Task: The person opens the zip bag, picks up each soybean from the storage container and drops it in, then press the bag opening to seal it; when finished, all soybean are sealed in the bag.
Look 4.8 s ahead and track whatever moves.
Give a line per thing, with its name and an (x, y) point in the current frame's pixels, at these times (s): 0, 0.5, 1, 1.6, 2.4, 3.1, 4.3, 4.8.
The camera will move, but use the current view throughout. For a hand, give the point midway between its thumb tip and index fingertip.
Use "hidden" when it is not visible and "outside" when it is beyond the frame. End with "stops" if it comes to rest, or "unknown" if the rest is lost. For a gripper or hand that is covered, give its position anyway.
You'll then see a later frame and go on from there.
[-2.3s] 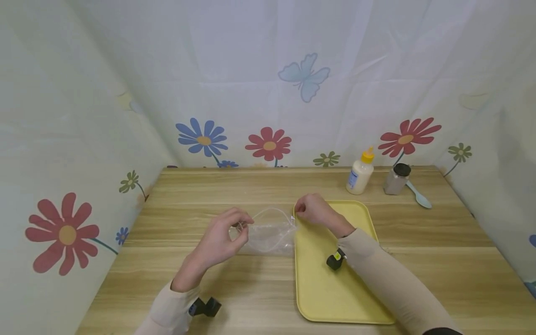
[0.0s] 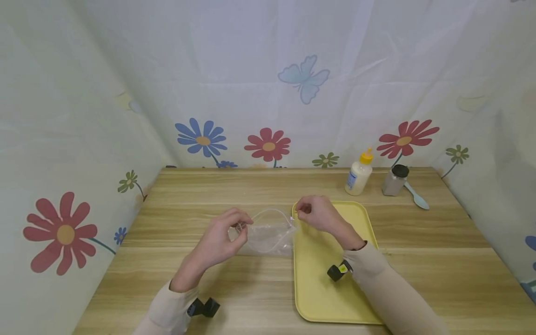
small soybean: (296, 211) (298, 208) (297, 207) (292, 208) (279, 213) hidden hidden hidden
right hand: (292, 211) (294, 209) (294, 206) (288, 208) (275, 215) (284, 203) (288, 200) (289, 201)

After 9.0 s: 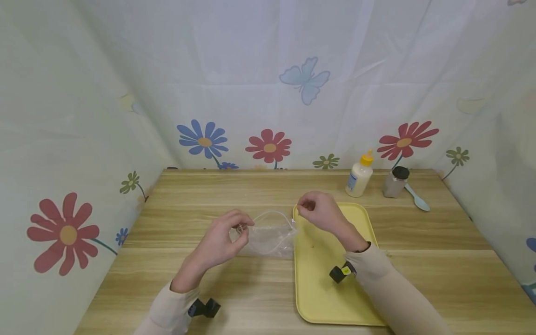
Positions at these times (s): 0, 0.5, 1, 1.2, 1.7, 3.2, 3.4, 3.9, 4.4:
small soybean: (298, 207) (296, 209) (295, 213) (293, 215) (294, 217) hidden hidden hidden hidden
right hand: (293, 207) (293, 209) (291, 213) (290, 215) (290, 218) (297, 213) (299, 214) (300, 223) (302, 233)

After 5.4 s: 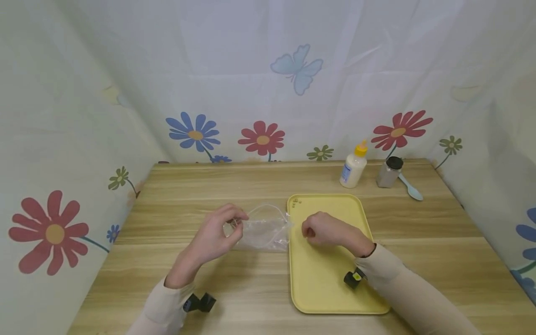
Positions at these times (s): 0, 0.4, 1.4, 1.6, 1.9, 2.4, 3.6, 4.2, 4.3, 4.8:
small soybean: (305, 235) (305, 235) (303, 233) (302, 229) (300, 224) (298, 216) (280, 208) (274, 209) (275, 208) hidden
right hand: (303, 235) (302, 236) (297, 232) (296, 229) (296, 224) (293, 217) (276, 209) (271, 211) (272, 210) (279, 200)

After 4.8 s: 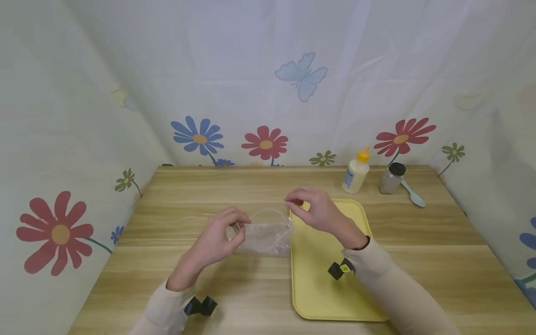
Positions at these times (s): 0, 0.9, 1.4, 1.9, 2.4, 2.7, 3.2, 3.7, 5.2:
right hand: (281, 204) (289, 199) (292, 200) (294, 201) (295, 204) stops

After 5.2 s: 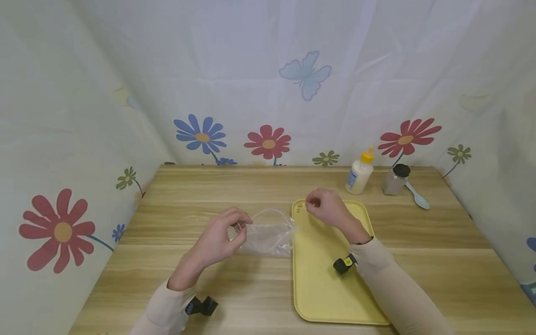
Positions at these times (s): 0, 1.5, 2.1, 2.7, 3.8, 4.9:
small soybean: (307, 204) (297, 208) (288, 216) (284, 218) hidden hidden
right hand: (301, 203) (293, 209) (284, 217) (280, 218) (287, 209) (290, 206)

